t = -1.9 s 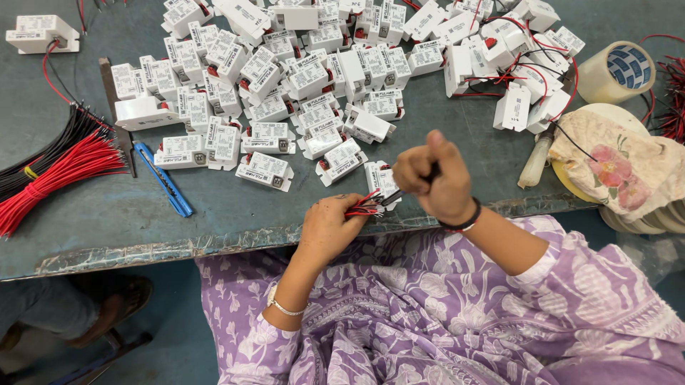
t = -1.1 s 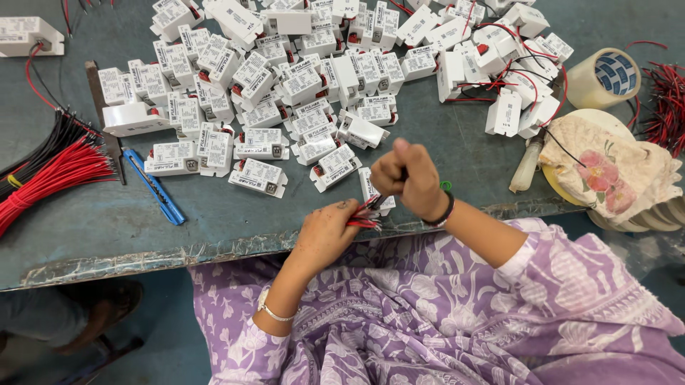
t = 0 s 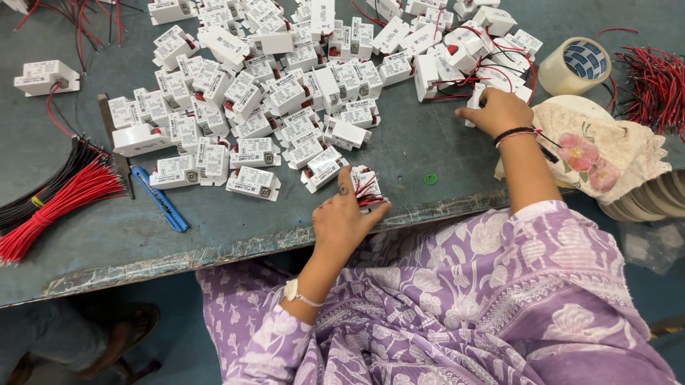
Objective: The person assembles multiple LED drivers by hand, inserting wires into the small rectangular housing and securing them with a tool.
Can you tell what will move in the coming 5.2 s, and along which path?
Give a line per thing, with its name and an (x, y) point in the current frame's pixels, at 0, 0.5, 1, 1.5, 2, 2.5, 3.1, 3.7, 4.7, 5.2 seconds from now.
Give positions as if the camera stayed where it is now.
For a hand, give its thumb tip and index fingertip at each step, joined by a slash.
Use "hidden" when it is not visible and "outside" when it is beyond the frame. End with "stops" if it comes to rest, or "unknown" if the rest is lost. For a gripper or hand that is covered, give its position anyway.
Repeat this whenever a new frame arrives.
black marker pen: (544, 152) (458, 176) (425, 192) (440, 176) (425, 176) (390, 190) (379, 197) (372, 206) (440, 92) (414, 132)
small bunch of short red and black wires: (366, 195) (310, 118) (331, 210) (316, 205) (255, 218) (342, 227) (358, 242) (362, 246) (353, 216) (328, 188)
white LED driver: (365, 184) (314, 108) (297, 95) stops
white LED driver: (478, 104) (401, 149) (379, 207) (360, 215) (363, 197) (364, 194) (364, 194) (367, 208) (371, 190) (337, 171)
white LED driver: (426, 77) (426, 77) (426, 77) (426, 77) (426, 77) (426, 77) (426, 77) (426, 77) (426, 83) (391, 140)
left hand: (388, 208)/(341, 166) (337, 131)/(292, 84) (350, 215)/(352, 215) (342, 199)/(340, 197) (280, 198)/(284, 198) (347, 230)/(349, 221) (363, 234)/(355, 234) (369, 234)/(359, 233) (375, 221)/(351, 185) (355, 197)/(329, 156)
right hand: (460, 117)/(484, 110) (411, 136)/(402, 145) (365, 181)/(392, 201) (345, 177)/(377, 184) (366, 217)/(358, 195) (400, 148)/(411, 189) (391, 159)/(402, 194) (364, 162)/(387, 188) (423, 98)/(432, 88) (397, 149)/(413, 142)

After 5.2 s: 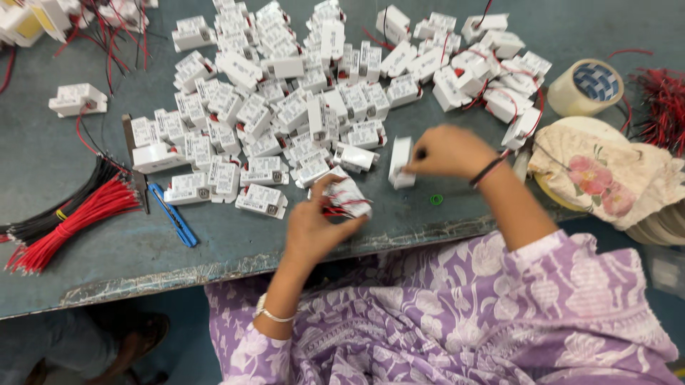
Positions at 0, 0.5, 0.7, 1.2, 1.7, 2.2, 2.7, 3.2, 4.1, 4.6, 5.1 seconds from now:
black marker pen: (424, 155) (382, 188) (389, 176) (404, 171) (406, 176) (376, 183) (395, 195) (395, 213) (400, 193) (483, 89) (481, 88)
small bunch of short red and black wires: (338, 209) (297, 164) (332, 194) (349, 212) (346, 211) (355, 213) (362, 225) (373, 236) (375, 247) (368, 209) (339, 110)
white LED driver: (347, 194) (292, 147) (282, 142) stops
white LED driver: (401, 163) (378, 204) (379, 203) (375, 198) (370, 197) (359, 191) (369, 205) (371, 206) (375, 203) (377, 205) (345, 93)
left hand: (364, 219)/(340, 177) (304, 162)/(287, 133) (332, 203)/(336, 178) (346, 223)/(357, 200) (339, 222)/(352, 200) (352, 220)/(360, 208) (370, 233)/(366, 221) (369, 243)/(372, 229) (367, 248)/(376, 226) (385, 224)/(361, 187) (349, 120)/(325, 79)
right hand: (407, 172)/(423, 164) (358, 207)/(373, 210) (371, 192)/(372, 187) (376, 192)/(374, 175) (373, 210)/(372, 182) (369, 203)/(355, 183) (413, 147)/(405, 187) (405, 181)/(415, 213) (420, 135)/(418, 171) (452, 104)/(478, 78) (470, 85)/(473, 83)

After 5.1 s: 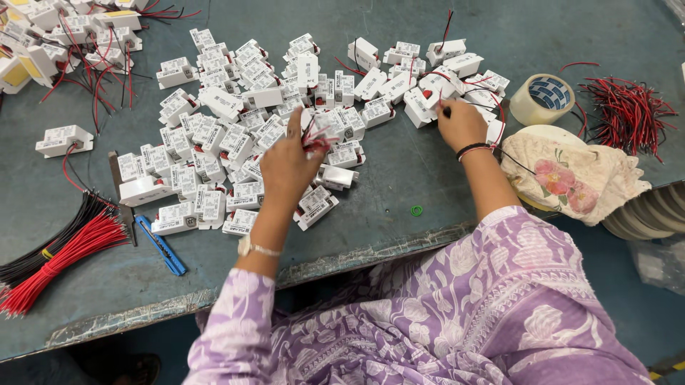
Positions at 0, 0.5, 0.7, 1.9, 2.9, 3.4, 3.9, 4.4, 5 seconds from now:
black marker pen: (447, 111) (360, 208) (339, 233) (374, 231) (376, 247) (374, 248) (372, 247) (371, 246) hidden
small bunch of short red and black wires: (315, 140) (289, 251) (293, 254) (335, 271) (335, 256) (338, 257) (344, 253) (349, 253) (342, 253)
white LED driver: (318, 125) (365, 127) stops
white LED driver: hidden (338, 218) (316, 237) (355, 253) (352, 244) (354, 247) (359, 239) (358, 254) (357, 252)
left hand: (325, 148)/(299, 112) (303, 242)/(313, 239) (304, 259)/(311, 245) (338, 269)/(338, 257) (330, 265)/(338, 248) (339, 268)/(347, 255) (344, 262)/(347, 255) (347, 255)/(347, 245) (340, 259)/(342, 250)
right hand: (437, 109)/(440, 107) (337, 216)/(336, 221) (311, 243)/(309, 247) (383, 182)/(385, 223) (375, 214)/(385, 246) (369, 215)/(381, 247) (358, 251)/(378, 273) (353, 216)/(377, 238) (362, 215)/(378, 243)

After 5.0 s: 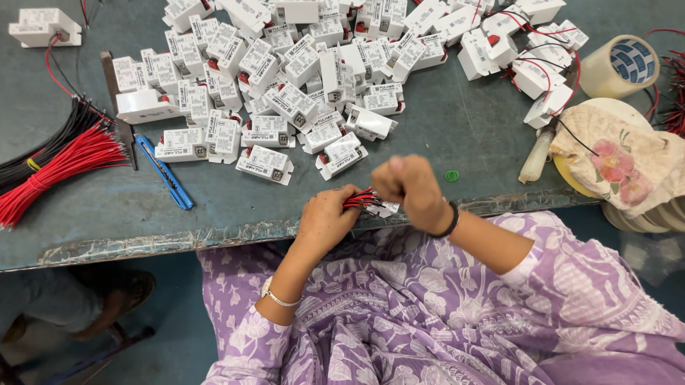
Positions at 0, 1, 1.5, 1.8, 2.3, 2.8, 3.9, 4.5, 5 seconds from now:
black marker pen: hidden (385, 191) (437, 140) (447, 127) (459, 99) (440, 106) stops
small bunch of short red and black wires: (361, 199) (343, 165) (370, 205) (374, 201) (351, 191) (328, 185) outside hidden hidden
white LED driver: (383, 200) (382, 198) (395, 187) (393, 183) (370, 166) (380, 156) (384, 156) (377, 145) (393, 88)
white LED driver: (548, 106) (548, 106) (548, 106) (548, 106) (548, 106) (548, 106) (548, 106) (536, 95) (452, 132)
left hand: (359, 205)/(361, 196) (340, 172)/(340, 162) (391, 217)/(365, 190) (389, 201)/(373, 186) (351, 198)/(352, 181) (331, 168)/(344, 186) (369, 181)/(362, 171) (384, 161)/(394, 133) (398, 107)/(413, 82)
right hand: (399, 159)/(409, 193) (398, 144)/(412, 177) (492, 63)/(479, 115) (504, 49)/(494, 98) (431, 87)/(438, 117) (360, 202)/(352, 188) outside (524, 102)/(534, 52) (416, 140)/(398, 103)

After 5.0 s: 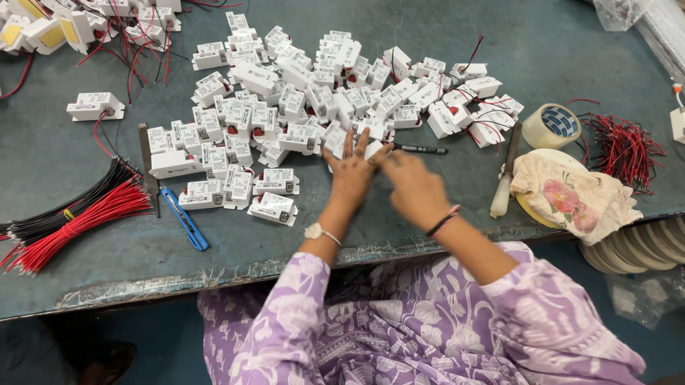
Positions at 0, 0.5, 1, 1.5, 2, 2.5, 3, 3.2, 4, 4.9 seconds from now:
white LED driver: (375, 148) (363, 162) stops
white LED driver: (425, 181) (347, 219) (340, 229) (343, 229) (345, 236) (349, 233) (349, 230) (348, 230) (345, 231) (295, 177)
white LED driver: (486, 130) (486, 130) (486, 130) (486, 130) (486, 130) (486, 130) (486, 130) (486, 130) (486, 130) (467, 126)
metal file with translucent white handle: (506, 176) (506, 176) (506, 176) (501, 185) (514, 177) (406, 204) (413, 201) (425, 199) (384, 218) (469, 130)
left hand: (379, 163)/(390, 143) (350, 213)/(346, 201) (339, 235)/(328, 222) (333, 237)/(331, 234) (346, 259)/(340, 254) (344, 256)/(345, 256) (345, 256)/(346, 255) (344, 255)/(345, 254) (345, 252)/(340, 254) (313, 208)/(318, 199)
right hand: (398, 187)/(380, 158) (352, 215)/(342, 189) (452, 155)/(455, 134) (486, 218)/(484, 194) (535, 139)/(539, 145) (481, 155)/(433, 179) (501, 144)/(442, 168) (524, 144)/(457, 166) (426, 196)/(389, 209) (454, 141)/(477, 126)

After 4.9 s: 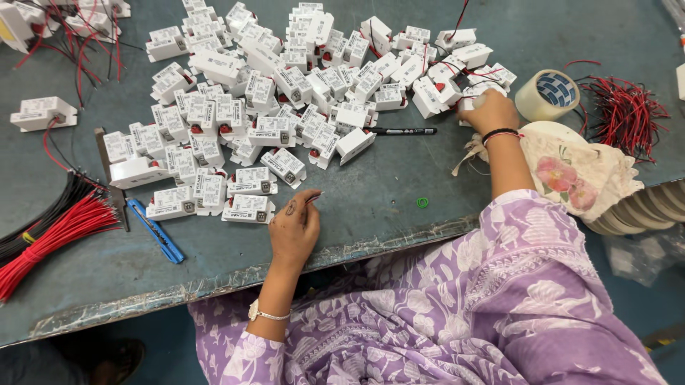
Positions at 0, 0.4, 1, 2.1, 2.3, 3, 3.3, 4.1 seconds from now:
white LED driver: (445, 88) (402, 122) (327, 221) (329, 231) stops
white LED driver: (474, 101) (434, 128) (340, 196) (346, 196) stops
metal file with translucent white handle: (476, 105) (449, 99) (359, 176) (366, 207) (357, 208) (361, 208) (371, 208) (342, 231)
left hand: (312, 202)/(316, 191) (318, 209)/(320, 191) (326, 224)/(321, 218) (337, 257)/(328, 262) (338, 256)/(325, 265) (335, 258)/(335, 256) stops
right hand: (459, 117)/(485, 99) (416, 108)/(427, 98) (333, 191)/(345, 191) (471, 150)/(424, 176) (473, 160)/(425, 186) (497, 165)/(426, 183) (507, 161)/(438, 184) (474, 208)/(420, 232)

